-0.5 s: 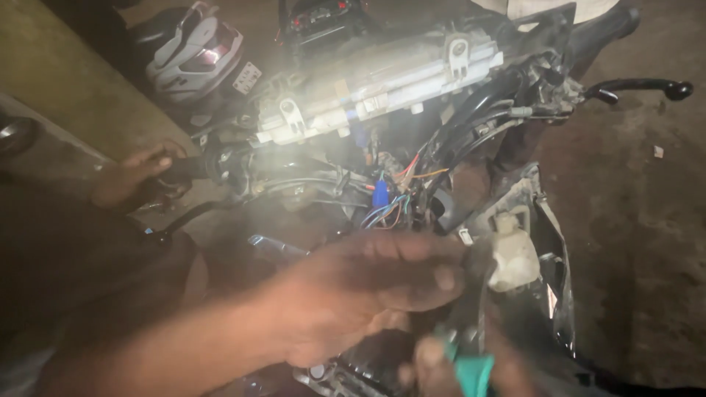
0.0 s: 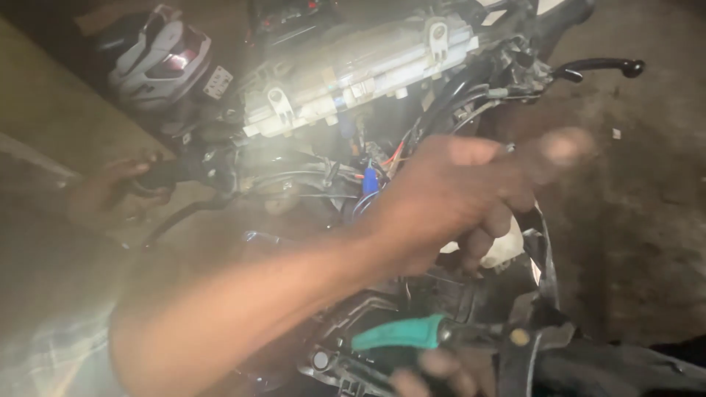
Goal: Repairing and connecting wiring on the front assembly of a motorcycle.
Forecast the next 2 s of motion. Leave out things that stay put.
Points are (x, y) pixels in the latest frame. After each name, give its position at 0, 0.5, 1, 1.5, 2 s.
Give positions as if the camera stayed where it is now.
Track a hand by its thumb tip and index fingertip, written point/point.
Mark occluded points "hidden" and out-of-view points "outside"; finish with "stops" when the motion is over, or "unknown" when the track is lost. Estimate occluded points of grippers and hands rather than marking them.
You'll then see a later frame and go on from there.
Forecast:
teal-handled wire stripper: (459, 307) (450, 298) (427, 269) (436, 255) (409, 214)
colored wire bundle with blue connector: (385, 173) (385, 173) (363, 208) (343, 209) (343, 203)
left hand: (551, 157)/(532, 215) (515, 228)/(520, 245) (378, 177)/(383, 153) (366, 168)/(380, 159) (359, 167)/(367, 160)

